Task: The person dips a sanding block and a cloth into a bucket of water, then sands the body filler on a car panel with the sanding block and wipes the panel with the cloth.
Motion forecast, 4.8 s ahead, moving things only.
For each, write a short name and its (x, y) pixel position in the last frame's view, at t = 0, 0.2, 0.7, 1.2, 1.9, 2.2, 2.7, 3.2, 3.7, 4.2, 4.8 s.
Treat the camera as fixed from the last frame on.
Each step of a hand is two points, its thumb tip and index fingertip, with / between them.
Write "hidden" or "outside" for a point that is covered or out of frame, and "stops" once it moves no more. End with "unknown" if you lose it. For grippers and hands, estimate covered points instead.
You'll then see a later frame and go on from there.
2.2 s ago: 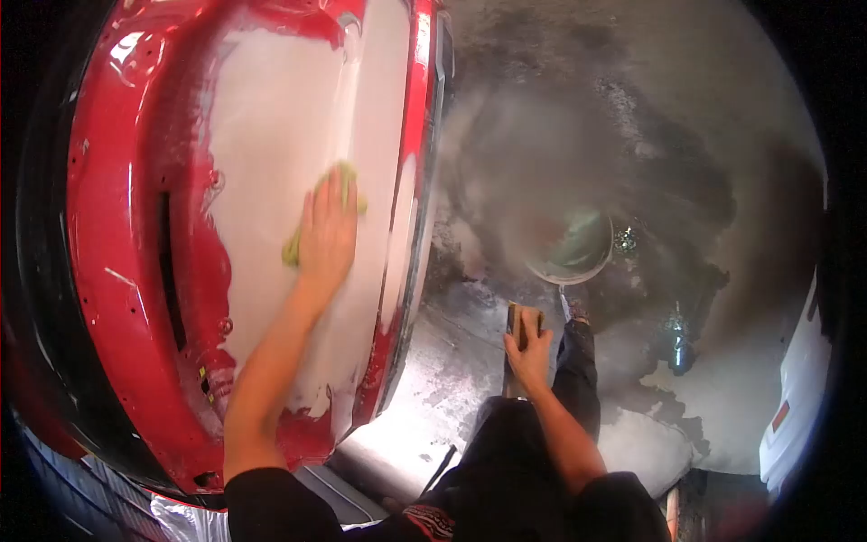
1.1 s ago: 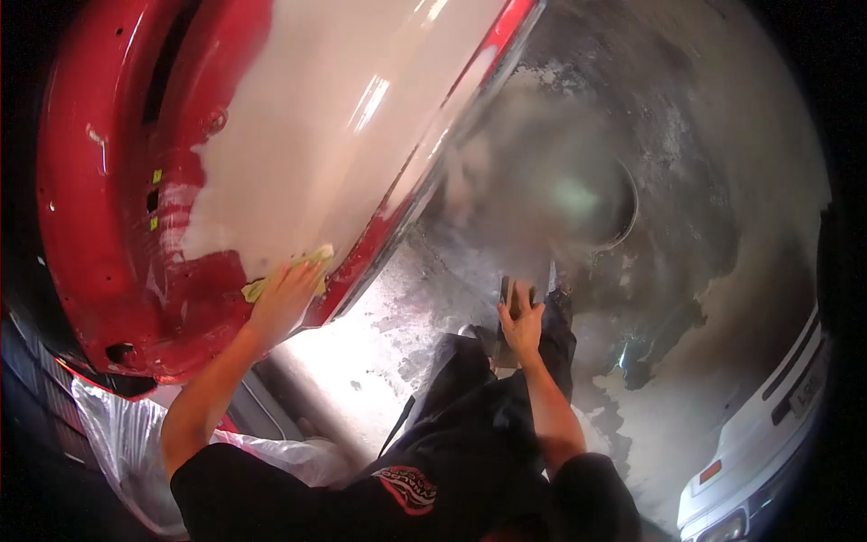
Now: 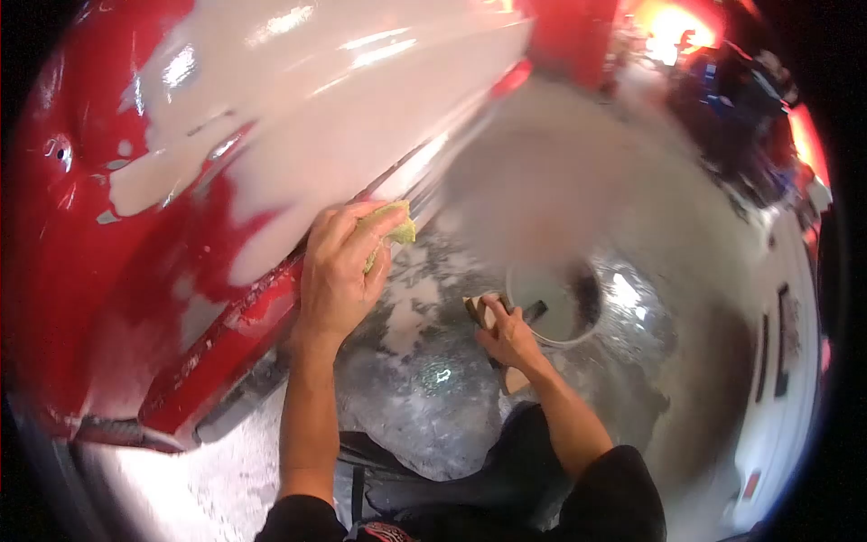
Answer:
yellow-green cloth: (393, 225) (381, 239) (372, 224) (363, 208) (364, 237) (379, 237) (555, 307) (508, 324) (578, 138) (534, 7) (492, 25)
sanding block with sandpaper: (494, 339) (492, 357) (483, 382) (475, 391) (484, 391) (473, 398) (471, 410) (544, 390) (482, 407) (492, 370) (525, 309)
left hand: (379, 242)/(398, 211) (374, 246)/(386, 219) (368, 236)/(375, 212) (373, 231)/(376, 204) (370, 240)/(372, 215) (372, 239)/(377, 215) (549, 308)/(559, 301) (525, 334)/(523, 327) (575, 145)/(592, 136) (527, 15)/(538, 17) (471, 31)/(500, 32)
right hand: (484, 335)/(490, 299) (483, 355)/(492, 320) (469, 388)/(470, 354) (462, 394)/(461, 362) (467, 395)/(468, 363) (456, 409)/(446, 375) (451, 421)/(431, 404) (510, 395)/(510, 391) (472, 415)/(459, 398) (484, 385)/(481, 354) (519, 335)/(520, 290)

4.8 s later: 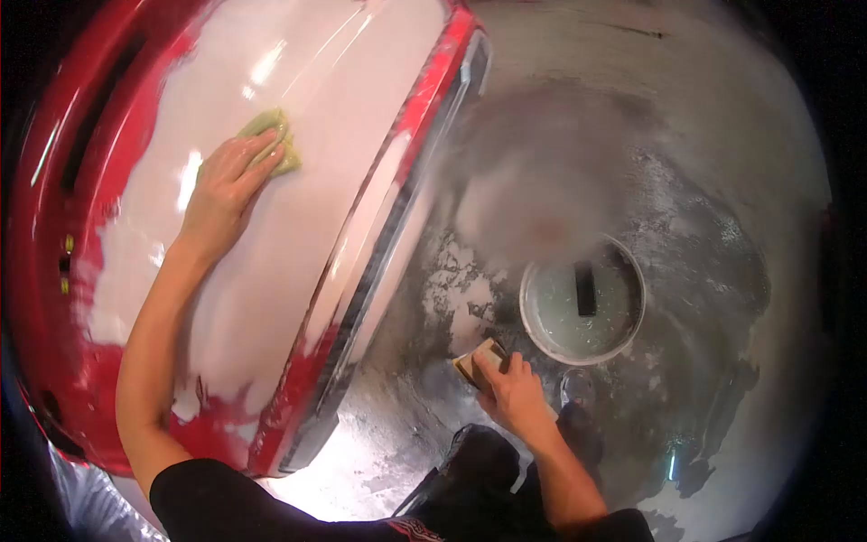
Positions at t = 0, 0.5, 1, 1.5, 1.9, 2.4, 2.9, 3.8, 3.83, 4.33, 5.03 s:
yellow-green cloth: (271, 144) (196, 407) (258, 449) (264, 446) (266, 445) (265, 446) (267, 448) stops
sanding block with sandpaper: (490, 374) (426, 451) (473, 453) (572, 427) (574, 420) (567, 418) (549, 412) (511, 411) (511, 415) (502, 420) (489, 427)
left hand: (258, 178)/(279, 148) (205, 428)/(204, 414) (265, 466)/(265, 458) (269, 464)/(270, 458) (271, 466)/(271, 458) (270, 465)/(269, 458) (274, 468)/(272, 463) stops
right hand: (486, 399)/(480, 357) (431, 465)/(412, 440) (462, 446)/(467, 419) (574, 412)/(597, 398) (567, 406)/(600, 390) (574, 402)/(583, 391) (541, 404)/(569, 386) (500, 411)/(512, 382) (499, 412)/(510, 382) (488, 416)/(493, 386) (475, 420)/(477, 391)

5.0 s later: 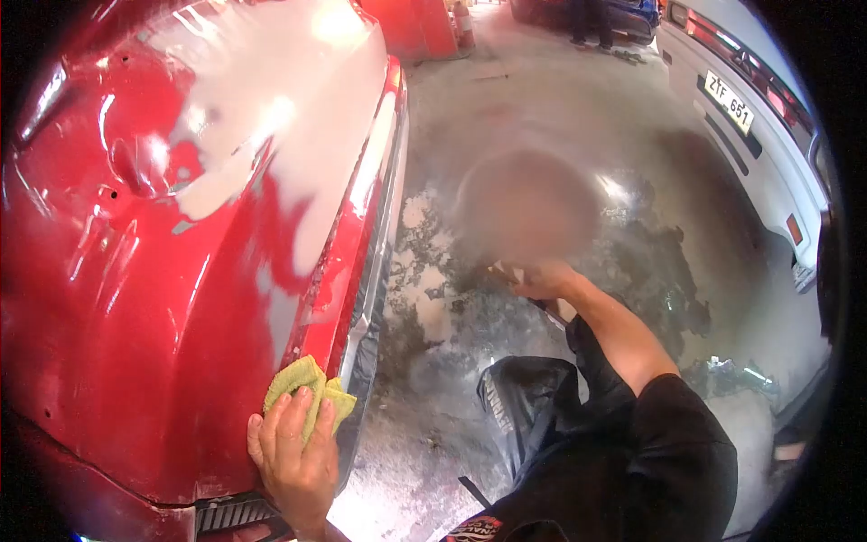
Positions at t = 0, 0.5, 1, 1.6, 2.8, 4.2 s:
sanding block with sandpaper: (531, 289) (510, 269) (506, 223) (366, 46) (374, 40) (371, 38)
left hand: (323, 433)/(327, 407) (323, 436)/(308, 412) (317, 391)/(317, 390) unknown
right hand: (515, 292)/(502, 260) (503, 281)/(485, 243) (497, 232)/(490, 203) (351, 42)/(376, 42) (363, 37)/(378, 33) (362, 37)/(375, 33)

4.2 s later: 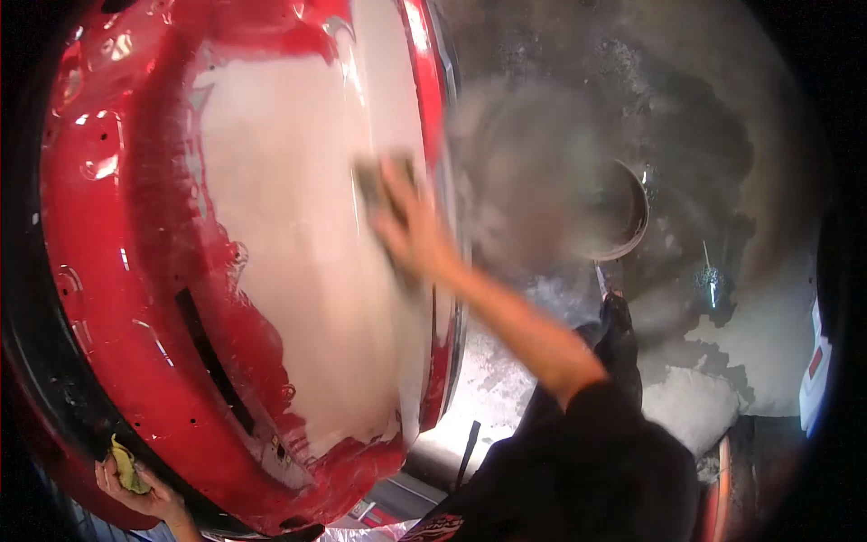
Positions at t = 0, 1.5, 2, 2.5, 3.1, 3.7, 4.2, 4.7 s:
sanding block with sandpaper: (393, 217) (405, 301) (402, 299) (399, 297) (407, 199) (399, 220) (398, 186) (392, 189)
left hand: (127, 464)/(104, 459) (119, 447)/(100, 448) unknown
right hand: (374, 206)/(384, 154) (388, 309)/(399, 266) unknown

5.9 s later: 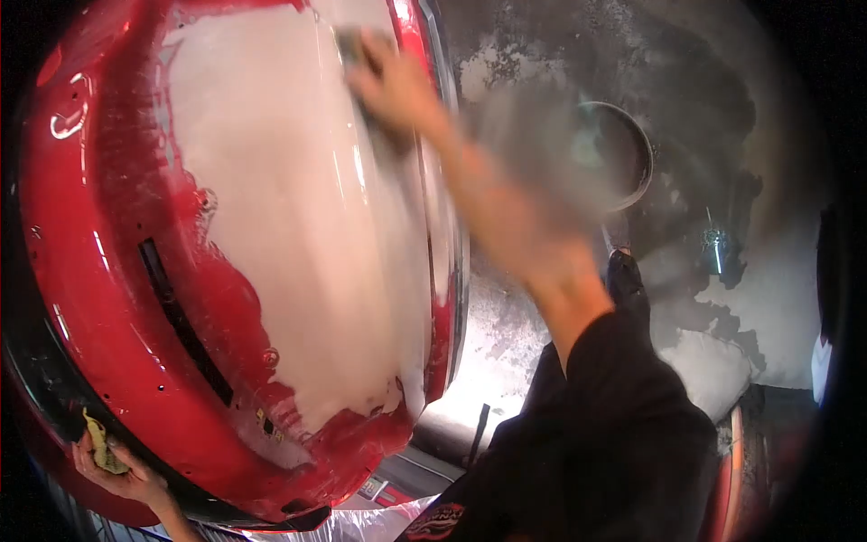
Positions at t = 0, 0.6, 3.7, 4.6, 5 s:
sanding block with sandpaper: (377, 84) (391, 191) (408, 360) (378, 112) (398, 236)
right hand: (361, 144)/(371, 94) (363, 174)/(372, 124) (396, 361)/(397, 334) (357, 110)/(368, 61) (379, 240)/(383, 188)

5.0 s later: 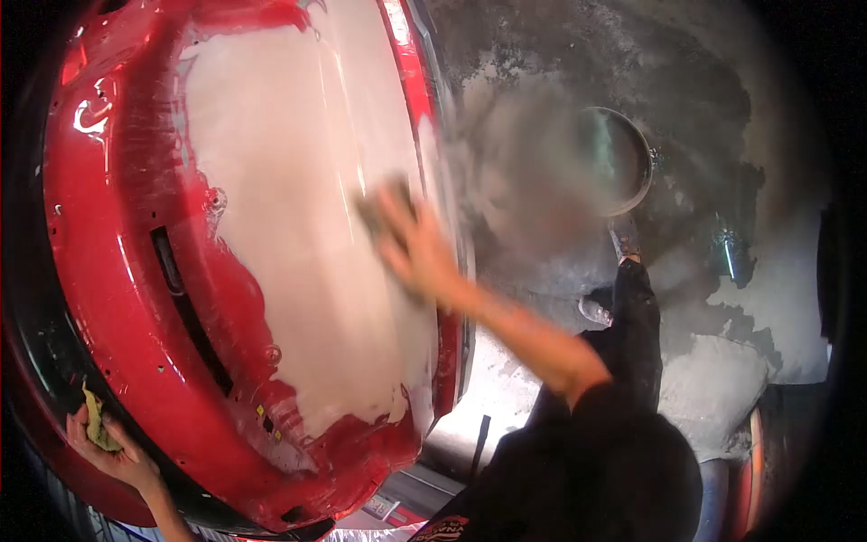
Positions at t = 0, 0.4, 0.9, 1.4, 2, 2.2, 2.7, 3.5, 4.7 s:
sanding block with sandpaper: (398, 237) (390, 232) (381, 189) (383, 182) (358, 86) (357, 61) (360, 75) (358, 88) (367, 108)
right hand: (380, 242)/(382, 191) (371, 243)/(374, 188) (364, 206)/(362, 148) (370, 200)/(360, 143) (343, 98)/(347, 52) (336, 58)/(346, 20) (341, 73)/(353, 31) (340, 90)/(348, 44) (349, 107)/(358, 64)

